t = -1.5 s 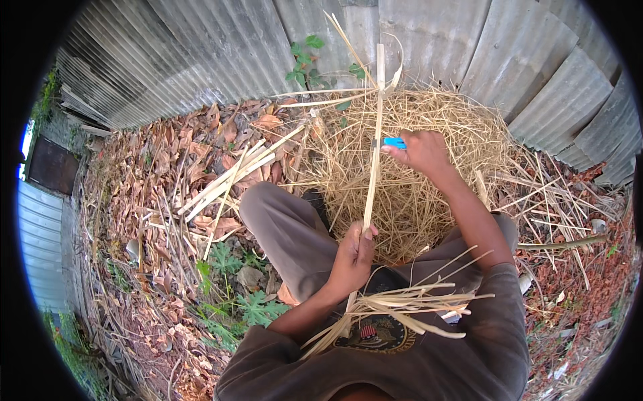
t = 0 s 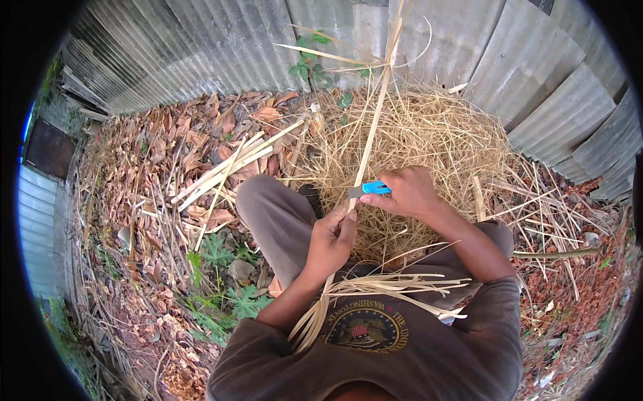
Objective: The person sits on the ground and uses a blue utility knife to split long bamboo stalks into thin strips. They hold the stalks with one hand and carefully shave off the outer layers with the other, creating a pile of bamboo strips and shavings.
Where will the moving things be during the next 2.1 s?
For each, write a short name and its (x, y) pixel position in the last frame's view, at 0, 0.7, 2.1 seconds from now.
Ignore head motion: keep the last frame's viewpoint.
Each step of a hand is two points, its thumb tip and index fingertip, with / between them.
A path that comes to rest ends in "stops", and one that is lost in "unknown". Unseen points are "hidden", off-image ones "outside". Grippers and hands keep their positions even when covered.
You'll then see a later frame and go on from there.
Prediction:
blue utility knife: (374, 188) (381, 172) (393, 158)
right hand: (363, 202)/(389, 190) (371, 185)/(398, 167) (381, 161)/(403, 177)

